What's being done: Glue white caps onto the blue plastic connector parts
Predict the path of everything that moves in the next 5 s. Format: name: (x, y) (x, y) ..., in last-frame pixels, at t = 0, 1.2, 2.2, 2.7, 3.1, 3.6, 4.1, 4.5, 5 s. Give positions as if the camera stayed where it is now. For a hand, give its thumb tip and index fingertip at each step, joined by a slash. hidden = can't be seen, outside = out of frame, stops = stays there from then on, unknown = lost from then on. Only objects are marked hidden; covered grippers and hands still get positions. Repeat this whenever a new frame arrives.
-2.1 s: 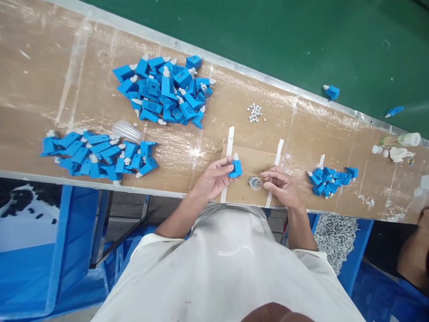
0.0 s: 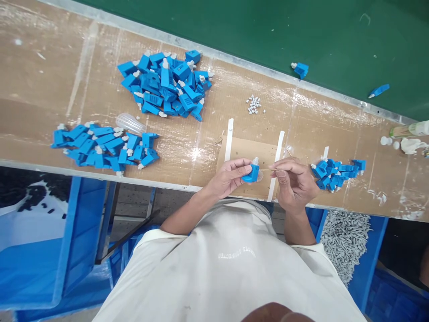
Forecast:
blue plastic connector with white tip: (251, 174) (247, 176) (231, 174) stops
blue plastic connector with white tip: (301, 70) (301, 70) (301, 70) (348, 40) (339, 75) (340, 92) (340, 124) (334, 133) (325, 146)
blue plastic connector with white tip: (379, 90) (379, 90) (379, 90) (348, 86) (338, 84) (341, 99) (345, 126) (339, 133) (331, 143)
left hand: (254, 167)/(254, 169) (248, 169)/(252, 171) (231, 167)/(235, 169) stops
right hand: (277, 172)/(273, 169) (279, 171)/(276, 169) (269, 66)/(272, 54) (330, 49)/(334, 55) (330, 65)/(328, 76) (329, 98)/(331, 100) (322, 126)/(323, 125) (306, 131)/(308, 124) (268, 113)/(263, 119)

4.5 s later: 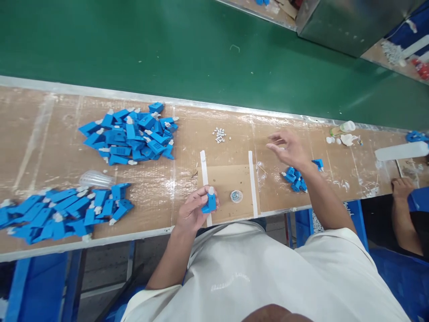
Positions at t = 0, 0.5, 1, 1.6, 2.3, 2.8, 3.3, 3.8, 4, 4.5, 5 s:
blue plastic connector with white tip: (210, 202) (210, 202) (215, 202) (232, 199) (233, 198) (232, 197) (231, 197) (233, 206) (233, 209) (209, 188) hidden
blue plastic connector with white tip: (286, 144) (284, 154) stops
small white cap: hidden hidden (240, 166) (240, 194) (238, 192) (236, 191) (236, 192) (239, 198) (238, 201) hidden hidden
left hand: (206, 197)/(212, 197) (208, 195)/(214, 196) (211, 196)/(219, 196) (232, 194)/(234, 193) (232, 194)/(233, 191) (232, 193)/(232, 190) (231, 195)/(231, 190) (233, 203)/(235, 201) (234, 207)/(234, 205) (212, 185)/(207, 182) (142, 150)/(102, 119)
right hand: (265, 146)/(265, 140) (231, 137)/(229, 143) (239, 168)/(239, 167) (243, 194)/(242, 191) (238, 194)/(240, 192) (237, 193)/(240, 194) (233, 196)/(237, 194) (237, 205)/(243, 199) (237, 207)/(243, 202) (236, 198)/(241, 192) (229, 190)/(235, 191)

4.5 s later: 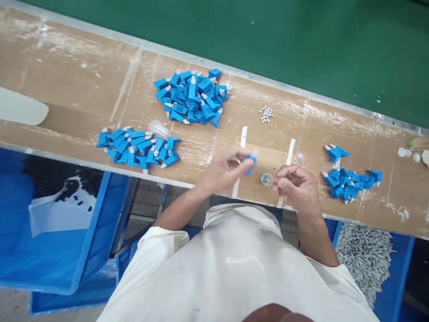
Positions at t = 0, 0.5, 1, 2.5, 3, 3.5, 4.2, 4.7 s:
large heap of blue connectors: (192, 98) (192, 98) (201, 86) hidden (210, 19) stops
left hand: (255, 161)/(249, 159) (200, 114)/(176, 79) (209, 112)/(185, 68) unknown
right hand: (276, 181)/(279, 179) (271, 171)/(275, 175) (211, 119)/(213, 75) (308, 85)/(320, 66) (364, 173)/(367, 164) (364, 214)/(361, 212) (333, 146)/(328, 144) (339, 173)/(334, 172)

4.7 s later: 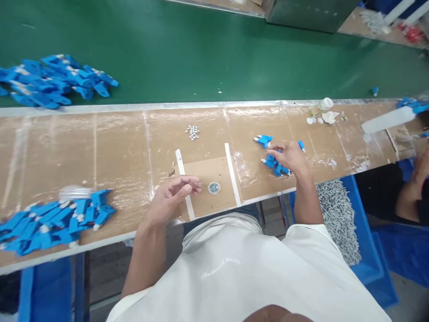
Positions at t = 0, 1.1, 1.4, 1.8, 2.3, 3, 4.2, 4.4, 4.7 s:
blue plastic connector with white tip: (263, 141) (263, 141) (263, 141) (259, 140) (260, 138) (176, 166) (200, 186) (203, 189) (203, 190)
left hand: (191, 187)/(197, 185) (198, 127)/(198, 118) (214, 133)/(211, 122) (221, 137)/(220, 125) (157, 105)/(170, 112) (175, 160)/(181, 158) (201, 181)/(206, 182) (204, 184)/(209, 184) (203, 184)/(208, 186)
right hand: (269, 151)/(266, 152) (245, 148)/(242, 149) (212, 140)/(210, 142) (256, 139)/(256, 137) (256, 141)/(259, 141) (215, 178)/(217, 173) (224, 168)/(223, 170) (225, 168)/(225, 167) (218, 178)/(214, 176)

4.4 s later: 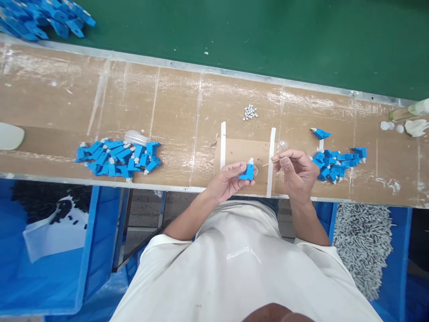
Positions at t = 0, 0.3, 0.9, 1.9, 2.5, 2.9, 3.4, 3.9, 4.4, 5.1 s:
thin wooden glue stick: (267, 164) (263, 167) (261, 166) (261, 175) (257, 174) (255, 166) hidden hidden hidden hidden
blue plastic connector with white tip: (248, 172) (249, 173) (249, 175) (247, 179) (247, 178) (225, 168) (224, 153) (223, 152) (221, 152) (257, 156)
small white cap: hidden hidden hidden hidden hidden hidden hidden hidden (245, 118) (270, 155)
left hand: (251, 168)/(253, 169) (251, 168)/(252, 171) (251, 169)/(252, 172) (248, 173)/(253, 174) (250, 172)/(252, 173) (225, 162)/(228, 161) (225, 147)/(227, 148) (223, 145)/(228, 148) (222, 145)/(225, 148) (261, 148)/(260, 154)
right hand: (283, 158)/(279, 157) (273, 166)/(268, 163) (268, 167)/(262, 166) (274, 176)/(269, 176) (264, 178)/(258, 175) (259, 168)/(254, 167) (262, 119)/(260, 121) (246, 118)/(247, 122) (246, 119)/(246, 124) (273, 154)/(270, 157)

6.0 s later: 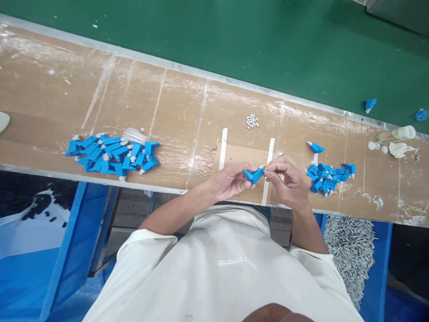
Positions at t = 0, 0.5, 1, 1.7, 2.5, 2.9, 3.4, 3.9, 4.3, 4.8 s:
blue plastic connector with white tip: (254, 175) (257, 186) (260, 191) (253, 180) (251, 180) (250, 181) (248, 182) (252, 187) (247, 192) (242, 193)
small white cap: (265, 170) (272, 184) (278, 197) (264, 175) (262, 177) (259, 177) (256, 177) (261, 182) hidden hidden
left hand: (257, 169)/(253, 171) (265, 179)/(257, 183) (269, 183)/(263, 187) (257, 173)/(255, 175) (258, 172)/(251, 179) (255, 175)/(248, 177) (254, 175)/(247, 178) (258, 180)/(254, 181) (251, 187)/(250, 187) (247, 186)/(247, 189)

